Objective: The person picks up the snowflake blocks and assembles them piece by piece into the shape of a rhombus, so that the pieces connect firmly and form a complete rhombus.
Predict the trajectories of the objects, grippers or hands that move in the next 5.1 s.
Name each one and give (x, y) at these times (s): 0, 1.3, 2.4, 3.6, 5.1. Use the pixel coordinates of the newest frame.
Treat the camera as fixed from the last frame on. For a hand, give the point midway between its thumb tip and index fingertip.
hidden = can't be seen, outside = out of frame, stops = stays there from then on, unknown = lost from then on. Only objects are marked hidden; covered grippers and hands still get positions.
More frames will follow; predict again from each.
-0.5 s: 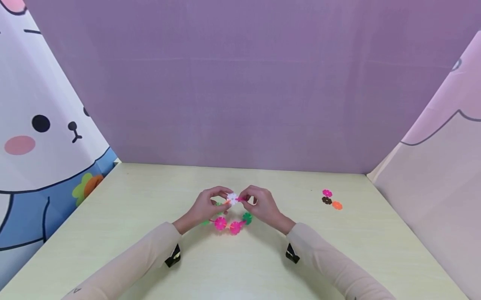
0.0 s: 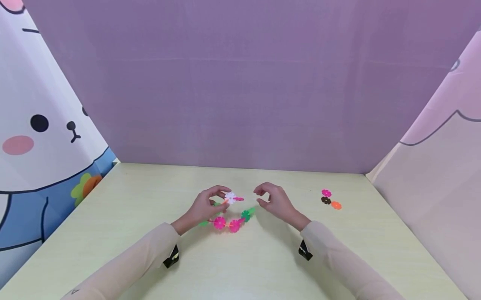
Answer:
brown snowflake block: (325, 200) (325, 200) (325, 200) (318, 200) (254, 205)
right hand: (255, 197) (319, 198) (324, 200) (319, 199) (256, 203)

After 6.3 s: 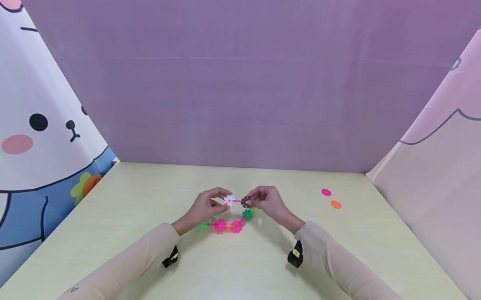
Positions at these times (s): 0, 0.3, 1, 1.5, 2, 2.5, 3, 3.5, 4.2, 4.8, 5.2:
right hand: (247, 200) (246, 201) (246, 201) (245, 202) (244, 201) (245, 198) (271, 198) (307, 198) (333, 203) (335, 205) (337, 205)

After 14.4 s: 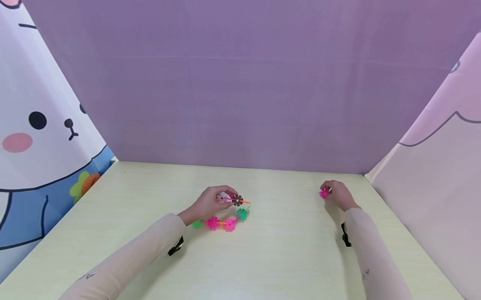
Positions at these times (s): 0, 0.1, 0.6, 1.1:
pink snowflake block: (324, 193) (324, 193) (316, 193) (299, 196)
right hand: (322, 193) (322, 192) (315, 191) (300, 195)

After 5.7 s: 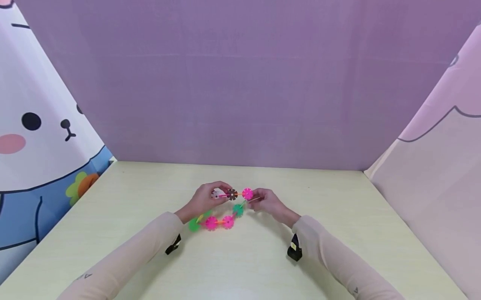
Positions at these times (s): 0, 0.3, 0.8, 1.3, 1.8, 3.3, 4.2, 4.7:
pink snowflake block: (247, 193) (247, 193) (247, 191) (245, 189) (246, 187) stops
right hand: (248, 203) (244, 206) (242, 204) (242, 201) (241, 196) (243, 189) stops

